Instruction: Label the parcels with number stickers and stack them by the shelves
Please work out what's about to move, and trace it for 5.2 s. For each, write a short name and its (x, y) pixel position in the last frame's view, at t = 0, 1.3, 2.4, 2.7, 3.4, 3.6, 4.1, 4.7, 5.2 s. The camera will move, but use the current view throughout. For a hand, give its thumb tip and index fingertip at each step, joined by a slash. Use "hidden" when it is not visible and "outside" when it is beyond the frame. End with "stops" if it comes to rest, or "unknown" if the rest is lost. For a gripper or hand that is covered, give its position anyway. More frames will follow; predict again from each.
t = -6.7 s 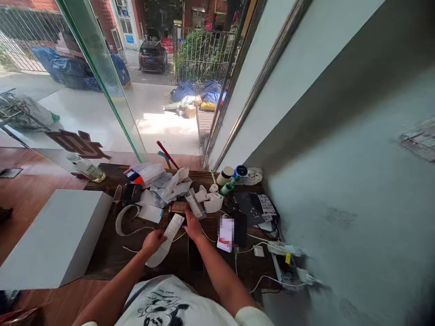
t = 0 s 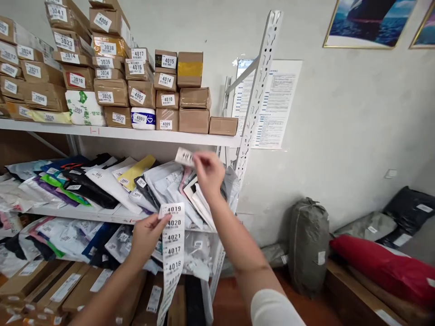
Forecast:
strip of number stickers: hidden (193, 172) (184, 164) (174, 158) (178, 154) (171, 152) (167, 153) (178, 155) (175, 156)
small flat cardboard box: (224, 126) (219, 126) (207, 122) stops
number sticker 4018: (184, 157) (196, 124) stops
number sticker 4019: hidden (195, 128) (200, 99) stops
number sticker 4020: hidden (194, 138) (191, 123) (183, 119) (184, 114) (182, 111) (177, 113) (192, 69) (196, 69)
number sticker 4021: hidden (194, 146) (190, 133) (181, 130) (183, 125) (180, 121) (175, 124) (180, 117) (178, 122)
right hand: (193, 158)/(191, 160) (214, 130)/(227, 119) (202, 97)/(200, 97) (200, 95)/(208, 84) (182, 112)/(186, 110) (180, 109)/(184, 109) (183, 79)/(189, 83) (192, 67)/(199, 71) (185, 71)/(206, 57)

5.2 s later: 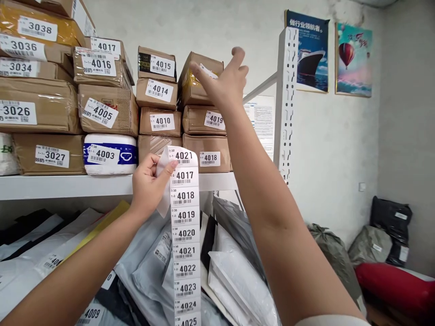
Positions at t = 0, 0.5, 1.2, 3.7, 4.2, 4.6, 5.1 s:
strip of number stickers: (185, 235) (186, 236) (223, 248) hidden hidden hidden outside
small flat cardboard box: (268, 157) (268, 157) (268, 157) (268, 154) (259, 158) (253, 157) (255, 158)
number sticker 4020: (208, 72) (198, 75) (198, 73) (198, 73) (198, 73) (198, 73) hidden
number sticker 4021: (183, 157) (183, 156) (229, 180) (280, 170) (268, 158) (259, 156) (262, 158)
left hand: (176, 163)/(166, 170) (174, 163)/(164, 171) (227, 175)/(218, 186) unknown
right hand: (191, 73)/(225, 55) (188, 75)/(208, 74) (234, 178)/(236, 177) (251, 176)/(284, 176) (247, 172)/(279, 162) (263, 158)/(284, 148) outside

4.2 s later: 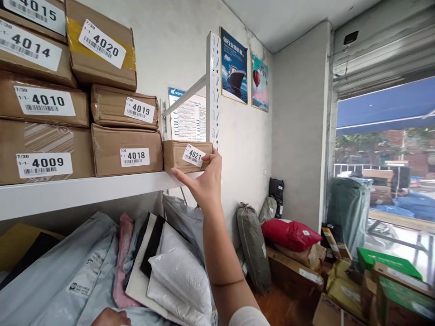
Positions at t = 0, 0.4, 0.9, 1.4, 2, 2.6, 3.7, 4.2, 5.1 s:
light grey poly mailer: hidden (43, 286) (43, 286) (44, 273) (58, 276) (37, 274) (46, 273) (50, 272) (48, 276)
right hand: (173, 171)/(202, 159) (189, 156)/(208, 147) outside outside outside outside outside outside outside

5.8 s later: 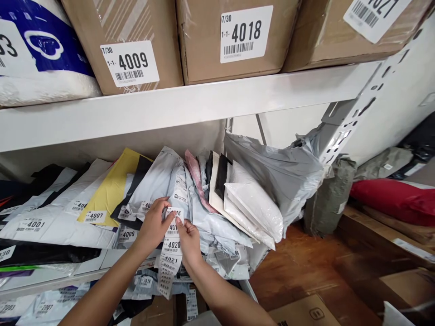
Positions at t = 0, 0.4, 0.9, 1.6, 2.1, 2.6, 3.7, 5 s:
strip of number stickers: (171, 252) (171, 258) (219, 263) (196, 266) (193, 262) (201, 260) (228, 252) (215, 255)
pink poly mailer: (195, 178) (195, 178) (195, 178) (195, 178) (195, 178) (195, 178) (205, 182) (203, 179)
left hand: (173, 211)/(171, 211) (173, 209)/(169, 212) (207, 211)/(210, 203) (201, 213)/(196, 217) (196, 214)/(192, 216) (191, 213)/(189, 213) (202, 214)/(203, 222) (200, 189)/(204, 189)
right hand: (178, 218)/(178, 230) (175, 235)/(172, 244) (227, 247)/(222, 242) (200, 221)/(196, 226) (199, 219)/(198, 229) (200, 233)/(197, 238) (222, 220)/(216, 221) (236, 206)/(226, 207)

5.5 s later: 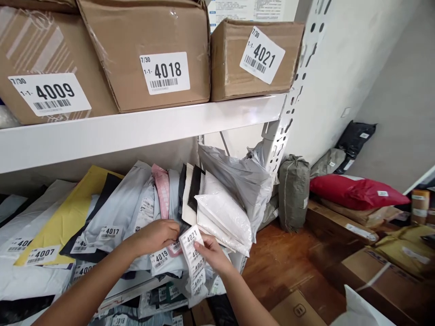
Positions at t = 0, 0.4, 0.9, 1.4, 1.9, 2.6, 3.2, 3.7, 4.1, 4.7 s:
strip of number stickers: (195, 264) (186, 260) (183, 271) (191, 271) (198, 279) (180, 262) (180, 261) (179, 262) (200, 267) (208, 279)
left hand: (176, 238)/(176, 247) (175, 220)/(180, 226) (178, 224)/(176, 222) (177, 218)/(174, 216) (185, 211)/(190, 206) (188, 202)/(194, 200) (182, 208)/(187, 212) (185, 210)/(186, 209) unknown
right hand: (194, 240)/(190, 244) (179, 232)/(176, 230) (179, 226)/(184, 236) (185, 235)/(195, 247) (189, 261)/(190, 255) (179, 227)/(176, 222) (185, 216)/(184, 219) (185, 214)/(184, 215) (188, 227)/(185, 232) (207, 256)/(205, 241)

